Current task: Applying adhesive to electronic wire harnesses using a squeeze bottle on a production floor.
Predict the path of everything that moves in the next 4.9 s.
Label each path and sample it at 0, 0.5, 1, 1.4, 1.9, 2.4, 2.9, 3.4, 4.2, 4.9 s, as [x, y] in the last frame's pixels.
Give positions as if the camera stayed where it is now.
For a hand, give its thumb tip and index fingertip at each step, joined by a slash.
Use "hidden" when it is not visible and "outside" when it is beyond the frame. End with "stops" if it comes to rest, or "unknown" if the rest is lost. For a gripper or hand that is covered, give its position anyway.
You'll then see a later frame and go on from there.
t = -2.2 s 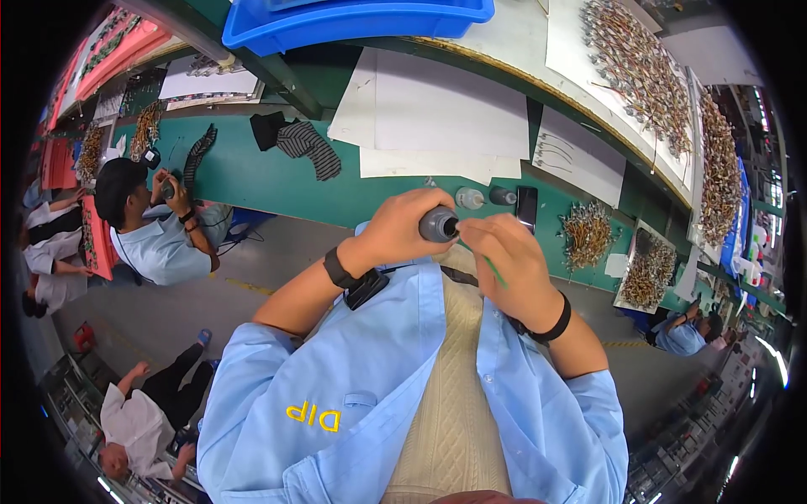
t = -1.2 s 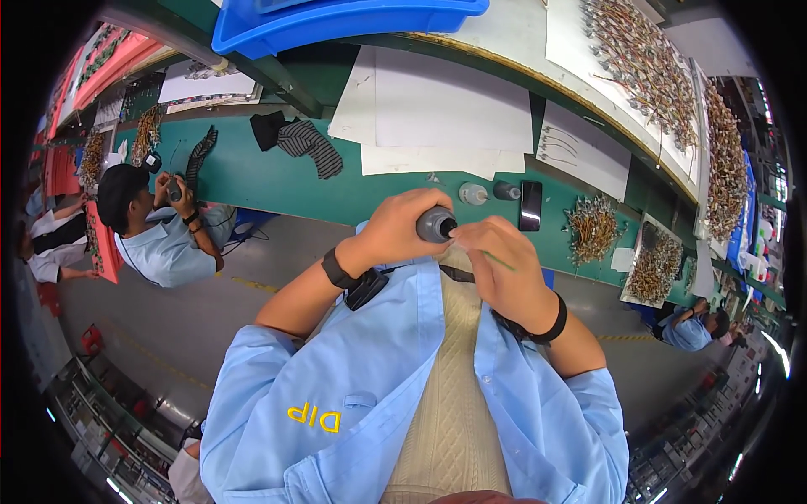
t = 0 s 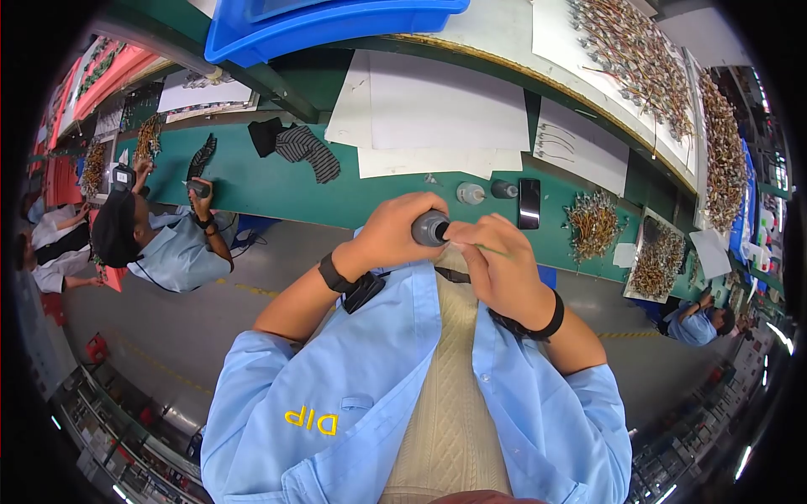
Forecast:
dark gray squeeze bottle: [430, 228] [432, 229] [435, 228] [436, 227] [441, 225] [442, 226] [442, 228] [443, 227] [451, 223] [455, 221]
thin green stick: [477, 246] [479, 269] [487, 258] [489, 257] [493, 264] [494, 263] [512, 250] [539, 262] [558, 261] [566, 260]
right hand: [467, 245]/[458, 239] [474, 241]/[464, 239] [474, 246]/[465, 239] [478, 241]/[467, 237] [482, 234]/[473, 232] [487, 233]/[474, 227] [490, 236]/[487, 234] [519, 254]/[531, 244] [552, 264]/[579, 247] [567, 265]/[602, 247]

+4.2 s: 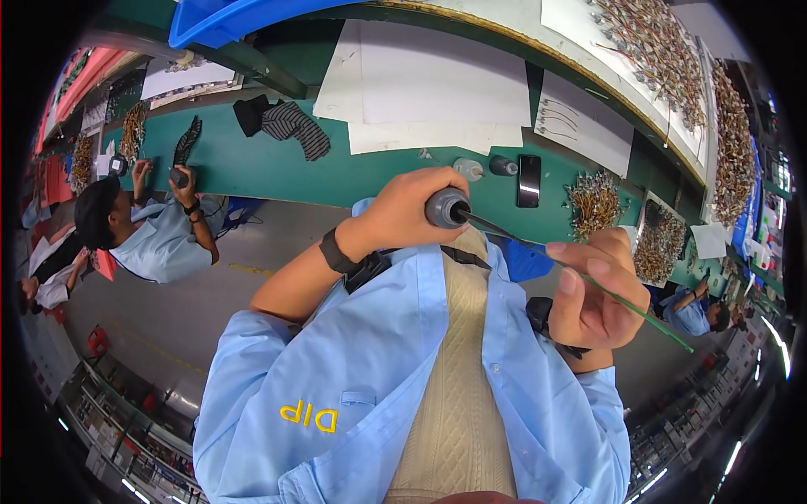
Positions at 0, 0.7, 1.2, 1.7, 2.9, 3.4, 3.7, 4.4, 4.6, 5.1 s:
dark gray squeeze bottle: [446, 208] [451, 206] [457, 210] [458, 214] [462, 219] [460, 218] [460, 220] [459, 223] [458, 224] [460, 230]
thin green stick: [567, 267] [576, 266] [562, 227] [552, 216] [554, 243] [584, 251] [581, 256] [584, 235] [597, 247] [590, 258]
left hand: [457, 228]/[462, 198] [464, 225]/[466, 196] [469, 230]/[473, 200] [469, 233]/[475, 203] [472, 236]/[478, 209] stops
right hand: [559, 266]/[593, 257] [576, 269]/[620, 259] [542, 224]/[558, 207] [528, 216]/[543, 203] [544, 245]/[557, 234] [576, 249]/[592, 237] [563, 253]/[576, 244] [596, 233]/[604, 224] [615, 245]/[625, 238] [592, 257]/[603, 246]

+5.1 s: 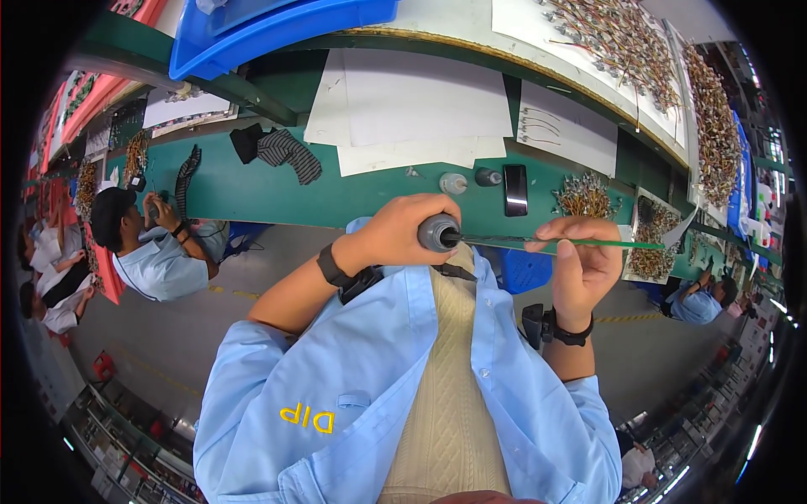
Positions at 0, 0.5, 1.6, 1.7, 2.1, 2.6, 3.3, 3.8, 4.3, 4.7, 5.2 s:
dark gray squeeze bottle: [438, 233] [436, 235] [458, 224] [458, 223] [451, 222] [457, 225] [448, 213] [461, 221] [456, 212] [458, 211] [467, 217]
thin green stick: [559, 241] [556, 237] [501, 227] [497, 229] [507, 228] [501, 238] [530, 239] [497, 239] [524, 237] [538, 245] [520, 242]
left hand: [449, 251]/[454, 226] [449, 254]/[454, 229] [474, 250]/[483, 212] [473, 251]/[484, 213] [467, 246]/[478, 208] [475, 254]/[482, 213] [467, 244]/[471, 202] [477, 251]/[484, 210] [475, 241]/[479, 198] [475, 242]/[481, 198] [477, 240]/[490, 203]
right hand: [560, 240]/[570, 227] [569, 235]/[578, 225] [538, 228]/[539, 220] [533, 231]/[535, 222] [545, 236]/[548, 228] [540, 241]/[542, 234] [560, 250]/[562, 243] [542, 244]/[540, 237] [556, 247]/[557, 241] [576, 255]/[578, 247] [554, 251]/[557, 242]

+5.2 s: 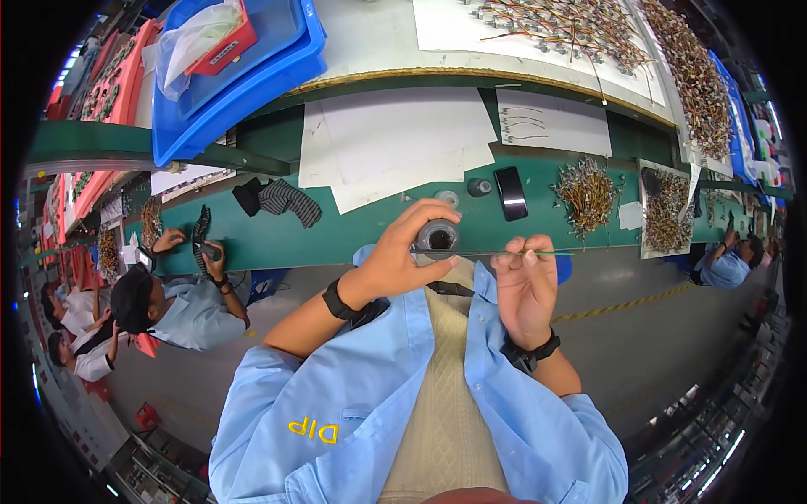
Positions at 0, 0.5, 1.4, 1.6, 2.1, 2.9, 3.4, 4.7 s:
thin green stick: [492, 253] [493, 253] [510, 261] [522, 264] [516, 259] [509, 263] [524, 266] [518, 255]
right hand: [529, 255]/[531, 245] [528, 263]/[531, 252] [537, 277]/[540, 271] [560, 283]/[562, 272] [555, 273]/[553, 259] [550, 273]/[552, 260] [567, 276]/[568, 263] [561, 262]/[555, 251]

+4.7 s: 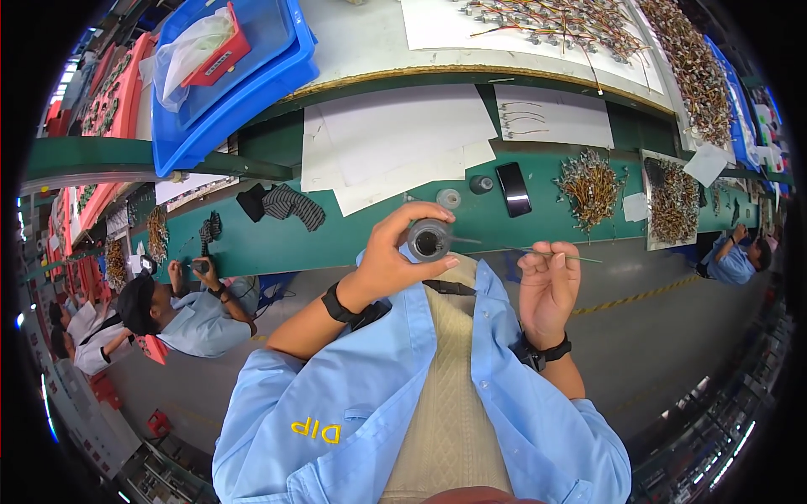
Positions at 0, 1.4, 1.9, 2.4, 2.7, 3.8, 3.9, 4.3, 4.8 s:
dark gray squeeze bottle: hidden [327, 248] [301, 276] [327, 248] [364, 256] [392, 250] [391, 253] [400, 243] [399, 247]
thin green stick: [520, 249] [310, 221] [290, 247] [319, 216] [355, 218] [388, 208] [394, 211] [398, 198] [402, 196]
translucent nozzle cap: hidden hidden hidden [348, 253] [378, 263] [397, 249] [395, 256] [412, 241] [398, 253]
right hand: [563, 255]/[556, 244] [354, 222]/[349, 219] [409, 213]/[416, 202] [354, 269]/[338, 241] [389, 277]/[372, 252] [419, 260]/[395, 248] [418, 263]/[394, 252] [420, 263]/[407, 236] [419, 261]/[394, 252]

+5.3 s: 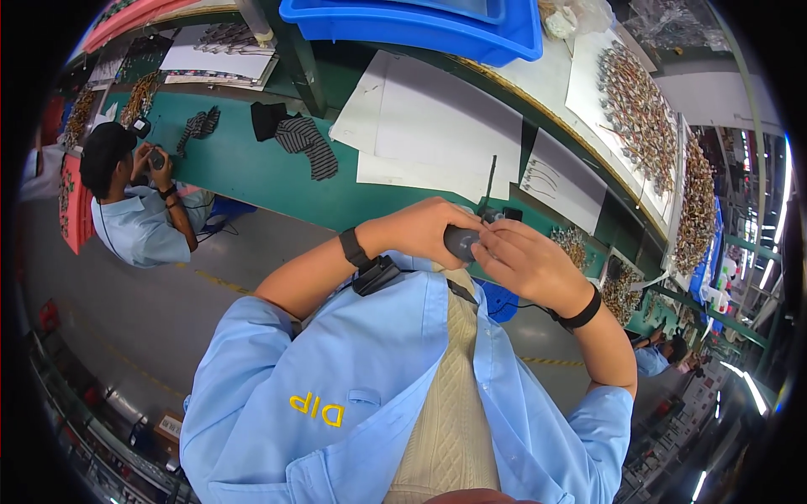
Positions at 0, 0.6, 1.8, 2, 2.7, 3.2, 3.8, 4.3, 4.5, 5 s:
dark gray squeeze bottle: [460, 242] [463, 244] [470, 243] [473, 241] [478, 249] [476, 253] [476, 254] [479, 256] stops
thin green stick: [487, 202] [489, 204] [502, 207] [503, 206] [506, 213] [513, 210] [515, 213] [519, 220] [519, 215] [519, 223]
translucent nozzle cap: hidden hidden [480, 248] [488, 249] [492, 255] [495, 260] hidden hidden hidden [504, 266]
left hand: [458, 264]/[487, 235] [459, 267]/[484, 243] [470, 273]/[486, 250] [472, 272]/[487, 248] [474, 278]/[493, 251] [473, 281]/[490, 254] [473, 285]/[481, 263] [472, 289]/[480, 269] [476, 286]/[486, 266] [477, 287]/[502, 264]
right hand: [492, 266]/[480, 248] [496, 264]/[482, 248] [503, 265]/[483, 246] [499, 266]/[488, 242] [498, 273]/[494, 244] [499, 280]/[492, 249] [505, 278]/[490, 258] [511, 279]/[494, 263] [508, 277]/[495, 258] [504, 289]/[508, 253]

